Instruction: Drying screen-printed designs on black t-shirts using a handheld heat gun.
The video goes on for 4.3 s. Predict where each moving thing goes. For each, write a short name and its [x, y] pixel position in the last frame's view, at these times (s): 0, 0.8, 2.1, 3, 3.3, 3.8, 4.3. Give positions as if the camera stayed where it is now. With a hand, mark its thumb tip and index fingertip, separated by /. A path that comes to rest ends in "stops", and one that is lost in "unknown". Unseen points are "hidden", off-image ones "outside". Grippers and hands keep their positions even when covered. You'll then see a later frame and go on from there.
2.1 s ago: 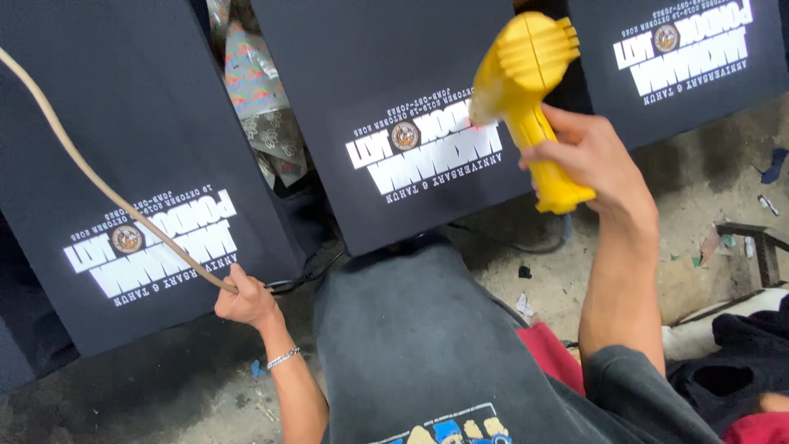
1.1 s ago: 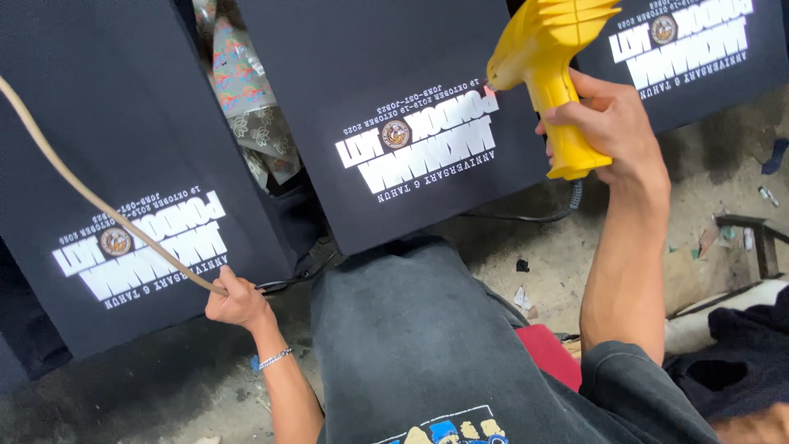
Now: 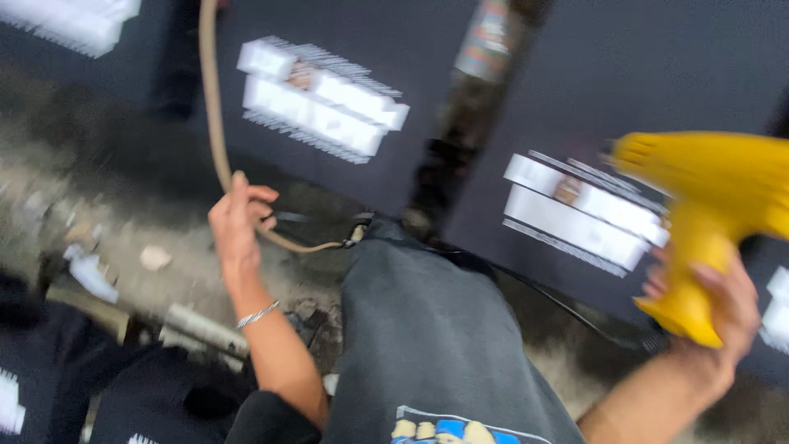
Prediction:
yellow heat gun: [705, 203] [634, 212] [541, 189] [697, 255] [741, 269] [682, 243] [569, 185]
beige power cable: [213, 117] [307, 62] [360, 41] [345, 26] [334, 25] [332, 43] [342, 50]
left hand: [240, 176]/[271, 199] [298, 135]/[292, 178] [331, 128]/[320, 158] [328, 126]/[319, 154] [327, 127]/[312, 154] [327, 130]/[309, 150] [329, 125]/[319, 151]
right hand: [697, 269]/[686, 230] [613, 271]/[614, 246] [520, 245]/[545, 193] [663, 309]/[689, 258] [703, 317]/[703, 283] [658, 296]/[661, 246] [556, 238]/[567, 183]

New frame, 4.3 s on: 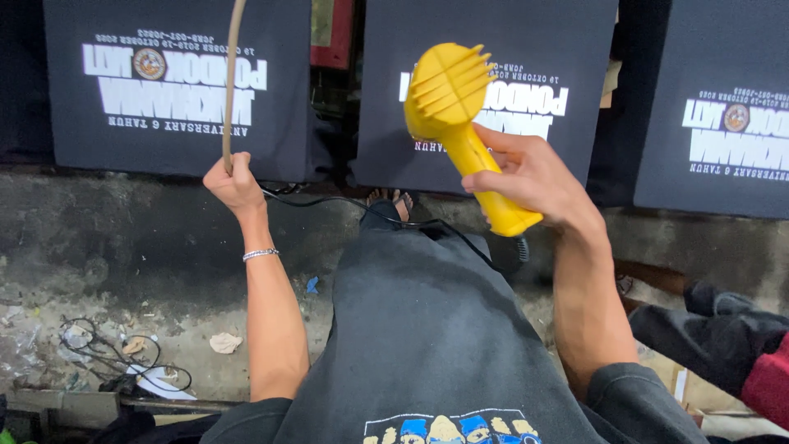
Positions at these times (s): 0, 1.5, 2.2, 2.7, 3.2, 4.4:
yellow heat gun: [459, 126] [412, 104] [639, 143] [475, 106] [553, 108] [585, 98]
beige power cable: [231, 80] [251, 17] [236, 75] [234, 72] [232, 64] [224, 57]
left hand: [244, 155]/[241, 182] [263, 139]/[271, 155] [249, 172]/[239, 195] [249, 168]/[250, 195] [249, 170]/[245, 197] [251, 174]/[247, 202]
right hand: [461, 176]/[462, 127] [399, 134]/[377, 108] [629, 194]/[621, 162] [472, 170]/[480, 117] [545, 171]/[551, 125] [577, 153]/[580, 110]

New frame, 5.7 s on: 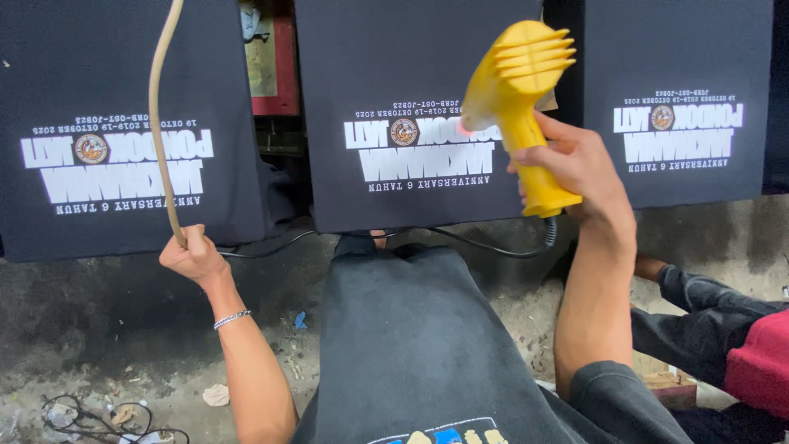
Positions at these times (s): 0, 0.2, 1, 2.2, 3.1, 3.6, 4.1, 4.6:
yellow heat gun: [517, 105] [567, 101] [394, 98] [363, 140] [374, 103] [371, 99] [435, 98] [494, 100]
beige power cable: [154, 121] [159, 118] [174, 128] [131, 96] [158, 87] [155, 84] [146, 76] [99, 68]
left hand: [202, 229]/[203, 257] [203, 231]/[200, 258] [208, 226]/[209, 252] [161, 234]/[149, 267] [164, 238]/[155, 265] [164, 238]/[150, 266] [156, 238]/[141, 267] [150, 239]/[148, 266]
right hand: [513, 151]/[519, 115] [565, 145]/[566, 116] [399, 150]/[406, 109] [349, 191]/[375, 150] [351, 159]/[385, 121] [357, 148]/[383, 108] [425, 138]/[432, 110] [486, 132]/[486, 110]

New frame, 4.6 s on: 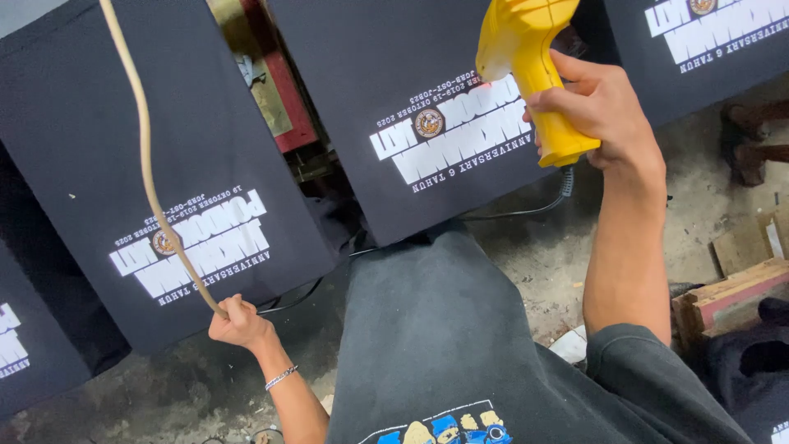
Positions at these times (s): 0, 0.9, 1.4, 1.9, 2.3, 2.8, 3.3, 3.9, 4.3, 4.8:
yellow heat gun: [529, 59] [473, 73] [489, 106] [507, 147] [457, 178] [424, 192] [458, 173] [504, 158] [469, 180] [552, 145]
beige power cable: [147, 166] [151, 181] [171, 200] [137, 248] [172, 225] [174, 194] [172, 192] [161, 164] [165, 161] [168, 165]
left hand: [240, 298]/[248, 322] [238, 295]/[247, 317] [244, 286]/[252, 314] [175, 350]/[204, 360] [221, 318]/[247, 342] [198, 291]/[221, 308] stops
right hand: [532, 96]/[521, 71] [479, 133]/[466, 84] [507, 169]/[494, 124] [544, 203]/[507, 173] [494, 233]/[464, 197] [439, 255]/[433, 194] [466, 239]/[471, 176] [503, 219]/[499, 165] [480, 238]/[470, 183] [550, 202]/[542, 155]

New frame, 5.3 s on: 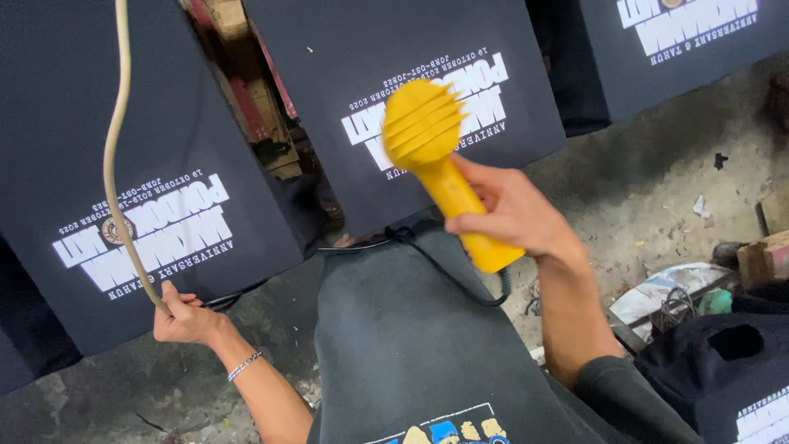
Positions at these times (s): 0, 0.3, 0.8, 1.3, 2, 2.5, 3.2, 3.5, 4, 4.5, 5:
yellow heat gun: [433, 160] [403, 178] [561, 105] [495, 124] [509, 117] [523, 108] [422, 144] [528, 100] [482, 115] [422, 141] [555, 76]
beige power cable: [110, 154] [124, 152] [109, 165] [128, 180] [126, 178] [135, 179] [129, 180] [132, 169] [135, 171] [131, 174] [135, 166]
right hand: [446, 218]/[442, 146] [426, 237]/[405, 170] [560, 171]/[553, 117] [507, 192]/[490, 142] [518, 180]/[506, 124] [534, 169]/[519, 128] [445, 210]/[435, 146] [538, 161]/[527, 113] [497, 182]/[482, 123] [445, 202]/[425, 147] [560, 134]/[548, 105]

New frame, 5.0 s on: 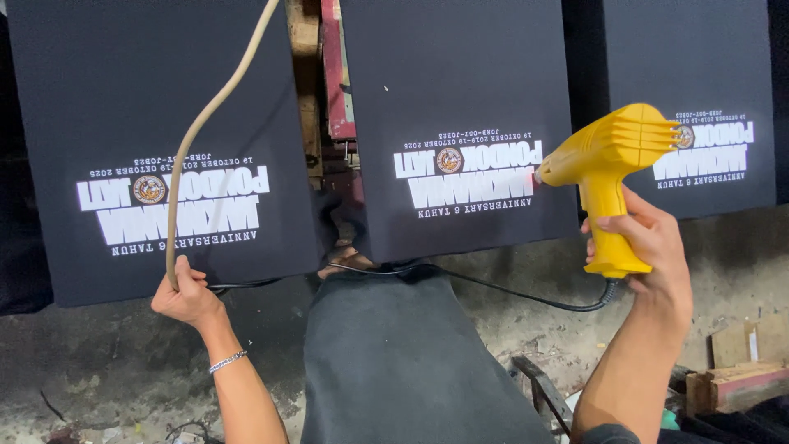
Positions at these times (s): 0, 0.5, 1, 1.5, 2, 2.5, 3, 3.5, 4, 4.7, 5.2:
yellow heat gun: [603, 170] [457, 188] [572, 171] [487, 175] [580, 166] [428, 178] [464, 168] [489, 153] [459, 147] [485, 123] [455, 131]
beige power cable: [191, 133] [186, 133] [187, 125] [180, 125] [184, 139] [178, 147] [181, 150] [179, 150] [172, 151] [171, 150] [173, 140]
right hand: [598, 218]/[589, 191] [466, 250]/[460, 193] [569, 226]/[575, 179] [496, 234]/[484, 180] [576, 220]/[572, 181] [440, 239]/[434, 185] [473, 233]/[470, 180] [499, 213]/[489, 166] [470, 208]/[457, 158] [490, 178]/[482, 137] [464, 189]/[462, 140]

